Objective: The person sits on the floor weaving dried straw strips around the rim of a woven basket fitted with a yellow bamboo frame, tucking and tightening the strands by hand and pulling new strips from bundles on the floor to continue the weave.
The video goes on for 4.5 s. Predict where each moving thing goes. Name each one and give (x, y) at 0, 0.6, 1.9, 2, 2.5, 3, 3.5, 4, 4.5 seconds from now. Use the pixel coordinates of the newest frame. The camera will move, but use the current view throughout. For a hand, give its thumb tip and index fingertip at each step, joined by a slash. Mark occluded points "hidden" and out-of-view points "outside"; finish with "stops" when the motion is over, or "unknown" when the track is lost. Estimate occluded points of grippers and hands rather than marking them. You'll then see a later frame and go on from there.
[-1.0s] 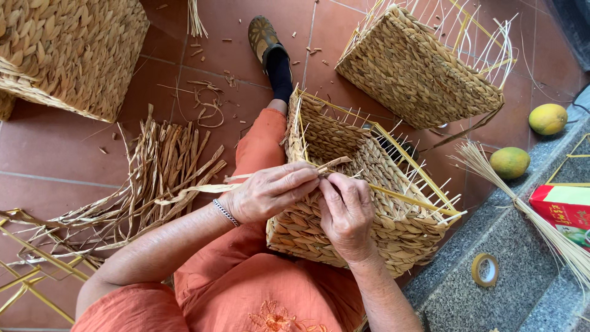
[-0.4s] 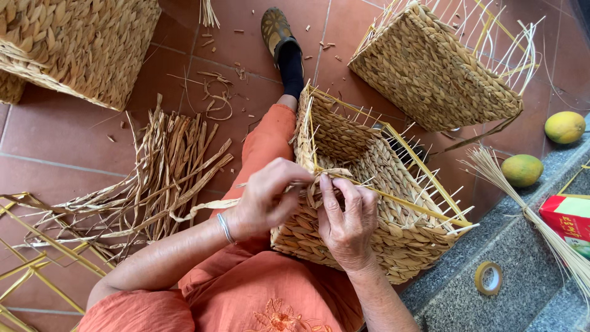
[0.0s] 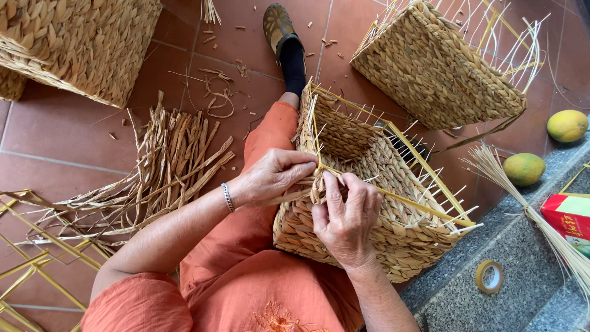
woven straw basket with yellow frame: (371, 189) (369, 189) (341, 181) (335, 177) (332, 171) (353, 178) (366, 183) (366, 183) (370, 186)
long dried straw strip: hidden hidden hidden hidden (179, 197) (183, 145) (217, 133) (229, 131) hidden
pale dried straw strip: (288, 196) (274, 198) (249, 196) (239, 197) (243, 200) (272, 193) (244, 184) (212, 174) (303, 169)
left hand: (310, 169)/(319, 165) (314, 162)/(328, 171) (187, 114)/(191, 115) (192, 126)/(195, 126) (221, 166)/(219, 157) (263, 167)/(262, 157) (305, 181)/(312, 162) (298, 196)/(313, 172) (305, 163)/(311, 161)
right hand: (326, 197)/(328, 172) (319, 191)/(323, 170) (336, 166)/(337, 149) (336, 165)/(339, 147) (341, 168)/(345, 152) (345, 170)/(342, 155) (336, 172)/(335, 163) (332, 172)/(336, 154) (321, 172)/(328, 159)

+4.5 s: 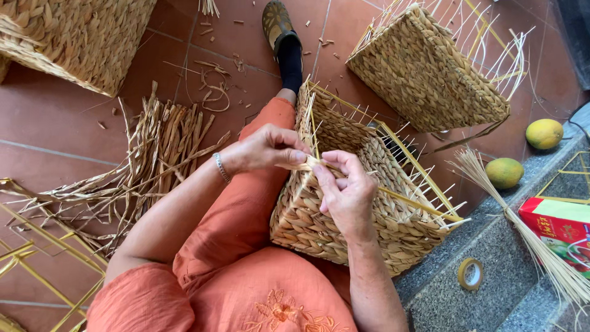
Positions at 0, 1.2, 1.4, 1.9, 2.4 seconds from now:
woven straw basket with yellow frame: (364, 184) (308, 138) (300, 149) (314, 154) (322, 154)
long dried straw strip: hidden (247, 175) (245, 186) stops
pale dried straw strip: (300, 166) (301, 175) (305, 181) (351, 190) (322, 143)
left hand: (302, 160)/(307, 159) (229, 105)/(210, 97) (229, 122)/(201, 105) (352, 198)/(364, 168) (376, 176)/(391, 170)
right hand: (318, 169)/(325, 157) (427, 167)/(439, 171) (405, 179)/(407, 176) (401, 189)/(405, 180) (396, 191)/(403, 184)

